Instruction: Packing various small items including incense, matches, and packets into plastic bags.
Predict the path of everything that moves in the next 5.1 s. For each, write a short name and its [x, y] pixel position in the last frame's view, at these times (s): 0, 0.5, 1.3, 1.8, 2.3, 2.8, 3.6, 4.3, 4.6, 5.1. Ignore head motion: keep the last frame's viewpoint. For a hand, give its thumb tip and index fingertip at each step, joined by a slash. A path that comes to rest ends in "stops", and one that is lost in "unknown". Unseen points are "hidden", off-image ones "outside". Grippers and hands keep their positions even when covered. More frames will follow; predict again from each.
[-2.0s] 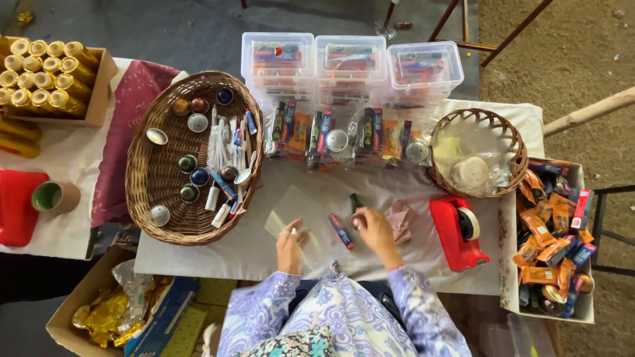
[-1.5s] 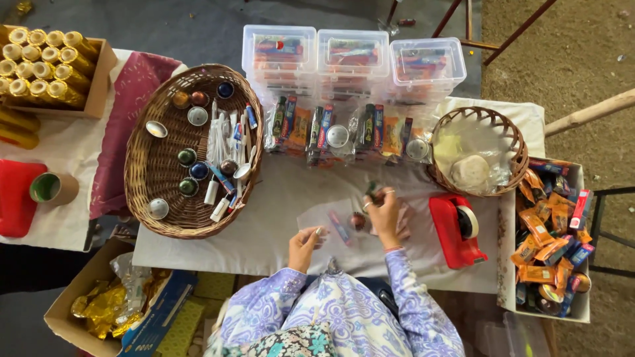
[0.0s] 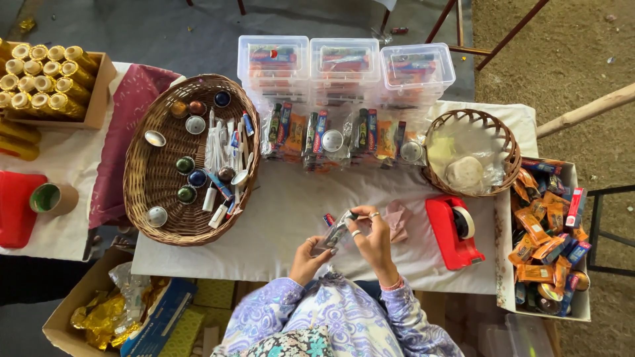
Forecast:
clear plastic bag: [332, 236] [335, 241] [301, 216] [302, 214] [313, 228] [320, 234] [329, 246] [318, 237] [320, 234] [327, 238]
small dark green bottle: [337, 230] [330, 246] [295, 237] [298, 234] [310, 233] [318, 237] [318, 247] [312, 237] [314, 237] [318, 242]
red and blue mini toothpaste box: [328, 220] [328, 220] [335, 232] [342, 217] [361, 191] [358, 214] [333, 259] [324, 245] stops
brown coffee capsule: [360, 222] [360, 222] [360, 222] [360, 222] [360, 222] [360, 222] [361, 220] [362, 219] [374, 197] [341, 229]
left hand: [333, 251]/[329, 241] [334, 255]/[334, 247] [305, 237]/[303, 232] [308, 236]/[304, 229] [319, 241]/[317, 228] [325, 249]/[326, 235] [331, 252]/[329, 248] [328, 245]/[323, 239] [329, 247]/[324, 236] [334, 251]/[326, 241]
right hand: [348, 221]/[351, 211] [344, 224]/[346, 223] [341, 249]/[338, 225] [348, 232]/[353, 219] [376, 203]/[383, 191] [367, 211]/[366, 195] [336, 231]/[340, 231] [360, 227]/[359, 212] [378, 205]/[380, 186] [347, 228]/[343, 215]

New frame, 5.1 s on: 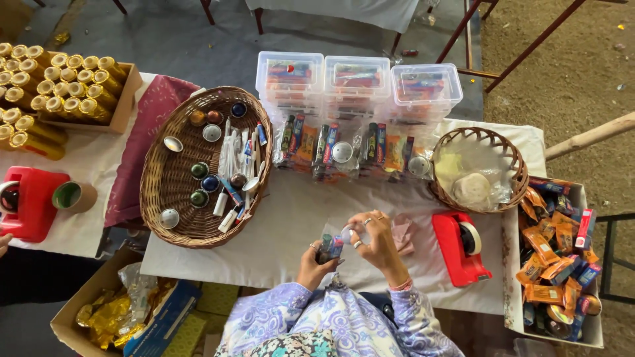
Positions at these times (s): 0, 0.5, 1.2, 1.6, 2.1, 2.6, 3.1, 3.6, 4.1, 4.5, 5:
clear plastic bag: [333, 243] [339, 246] [339, 253] [338, 255] [333, 250] [334, 247] [338, 245] [338, 248] [336, 241] stops
brown coffee capsule: [348, 234] hidden hidden hidden hidden hidden [349, 252] [349, 252] [342, 243] stops
left hand: [340, 258]/[332, 247] [342, 262]/[335, 251] [341, 266]/[334, 250] [336, 263]/[335, 256] [334, 258]/[333, 250] [332, 256]/[332, 244] [333, 249]/[331, 237] [318, 243]/[320, 236] stops
right hand: [354, 234]/[350, 220] [350, 255]/[353, 236] [356, 253]/[356, 248] [357, 260]/[353, 249] [348, 250]/[350, 239] [343, 252]/[343, 242] [353, 240]/[355, 231] [350, 242]/[350, 239] [355, 237]/[352, 235] stops

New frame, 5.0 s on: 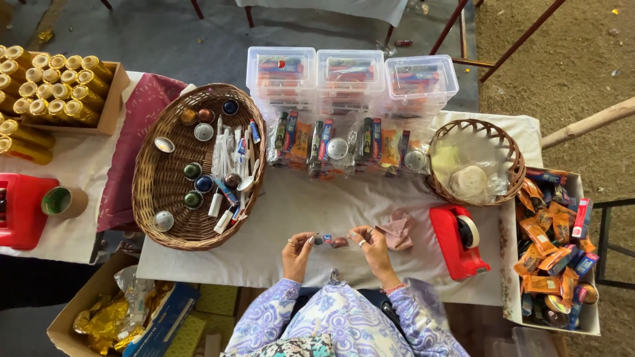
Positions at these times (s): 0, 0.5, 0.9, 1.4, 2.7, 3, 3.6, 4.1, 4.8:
clear plastic bag: [331, 242] [332, 246] [335, 244] [336, 245] [339, 246] [335, 243] [339, 245] [339, 250] [348, 257]
small dark green bottle: [317, 240] [319, 245] [324, 242] [324, 242] [324, 250] [322, 246] [326, 247] [326, 253] [336, 262]
red and blue mini toothpaste box: [326, 239] [328, 244] [332, 242] [333, 244] [334, 249] [332, 244] [335, 246] [335, 252] [344, 259]
brown coffee capsule: [339, 242] [342, 248] [344, 254] [344, 255] [347, 258] [344, 252] [348, 252] [349, 261] [359, 264]
left hand: [311, 240]/[313, 235] [310, 238]/[311, 236] [317, 234]/[308, 216] [208, 185]/[256, 136] [317, 233]/[312, 226] [316, 234]/[318, 224] [317, 233]/[319, 225] [315, 233]/[317, 227] [335, 257]/[335, 237]
right hand: [354, 234]/[352, 232] [356, 232]/[353, 232] [358, 232]/[354, 233] [357, 234]/[352, 234] [364, 230]/[369, 226] [365, 233]/[356, 228] [357, 234]/[355, 226] [357, 236]/[356, 236] [358, 235]/[356, 236]

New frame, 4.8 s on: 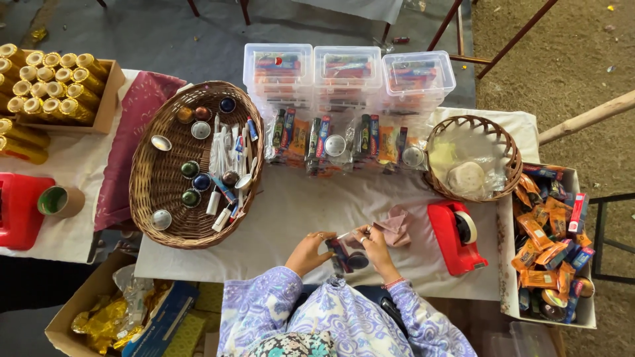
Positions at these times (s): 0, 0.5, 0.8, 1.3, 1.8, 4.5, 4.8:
clear plastic bag: [346, 254] [345, 255] [341, 251] [300, 177] [294, 133] stops
small dark green bottle: [334, 259] [333, 260] [327, 253] [284, 181] [275, 131] [284, 130] [284, 130]
red and blue mini toothpaste box: [342, 256] [341, 258] [337, 251] [295, 178] [284, 130] [290, 127] [290, 127]
brown coffee capsule: [357, 261] [358, 262] [352, 261] [313, 183] [300, 140] [304, 136] [304, 136]
left hand: [333, 254]/[334, 234] [327, 251]/[328, 243] [324, 235]/[327, 231] [282, 162]/[283, 158] [274, 113]/[264, 112] [291, 256]/[287, 260] [284, 250]/[284, 254]
right hand: [356, 232]/[354, 233] [357, 231]/[356, 232] [362, 229]/[360, 227] [378, 231]/[374, 229] [378, 235]/[371, 236] unknown

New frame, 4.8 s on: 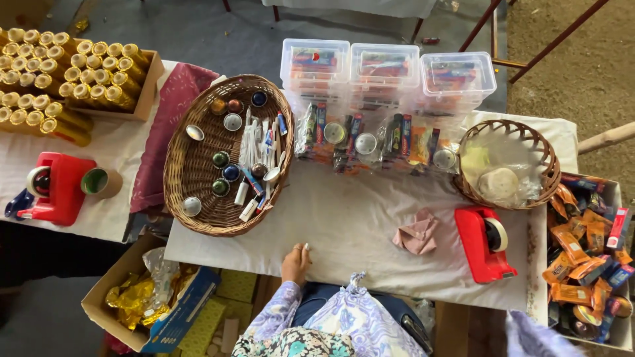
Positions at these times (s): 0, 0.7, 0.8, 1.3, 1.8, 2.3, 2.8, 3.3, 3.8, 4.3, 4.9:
gold coffee capsule: [272, 174] [272, 174] [278, 172] [304, 183] [363, 209] [376, 213] [376, 213] [376, 213] [376, 213] [376, 213] [359, 212]
small dark green bottle: hidden hidden hidden hidden hidden hidden [583, 221] outside [634, 273] [429, 226] [369, 211]
red and blue mini toothpaste box: [619, 228] [619, 228] [619, 228] [619, 228] [619, 228] [619, 228] [619, 228] outside outside [425, 217] [392, 217]
left hand: [309, 247]/[308, 251] [272, 193]/[262, 171] [277, 189]/[277, 165] [304, 191]/[299, 177] [350, 235]/[353, 215] [353, 238]/[351, 213] [356, 238]/[355, 216] [356, 250]/[358, 228] [358, 250]/[358, 229] [362, 236]/[357, 209] [350, 230]/[355, 208]
right hand: [542, 348]/[545, 339] [383, 299]/[390, 280] [387, 294]/[395, 275] [384, 293]/[391, 275] [486, 247]/[491, 232] [564, 199]/[585, 184] [564, 230]/[581, 223] outside [626, 288]/[631, 285] [438, 241]/[435, 231] [406, 244]/[416, 218]

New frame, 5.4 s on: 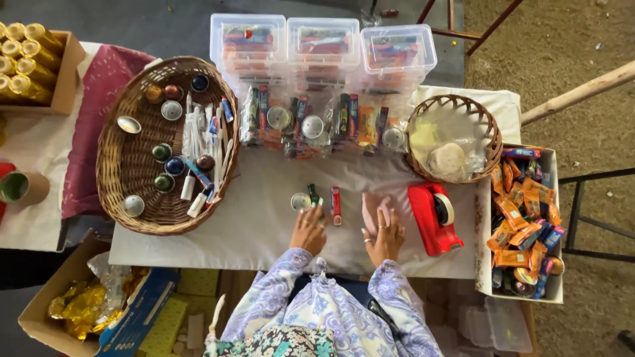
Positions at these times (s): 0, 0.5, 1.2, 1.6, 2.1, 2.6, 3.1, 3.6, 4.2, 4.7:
red and blue mini toothpaste box: [336, 205] [336, 200] [330, 190] [339, 205] [342, 218] [319, 197] [332, 204] [309, 181] [296, 185] [313, 197]
pink cloth: [375, 211] [372, 210] [334, 188] [344, 180] [347, 185] [324, 199] [341, 199] [310, 206] [312, 212] [320, 197]
left hand: [320, 227]/[326, 206] [343, 217]/[328, 211] [335, 222]/[328, 218] [338, 224]/[338, 223] [334, 232]/[333, 244] [318, 214]/[321, 223] [327, 214]/[334, 225] [310, 216]/[312, 220] [300, 198]/[309, 195] [316, 208]/[316, 209]
right hand: [364, 231]/[380, 208] [375, 217]/[375, 210] [336, 199]/[339, 185] [347, 194]/[331, 190] [349, 196]/[334, 191] [329, 207]/[320, 211] [338, 211]/[324, 204] [316, 221]/[317, 212] [325, 218]/[322, 205] [341, 206]/[336, 192]

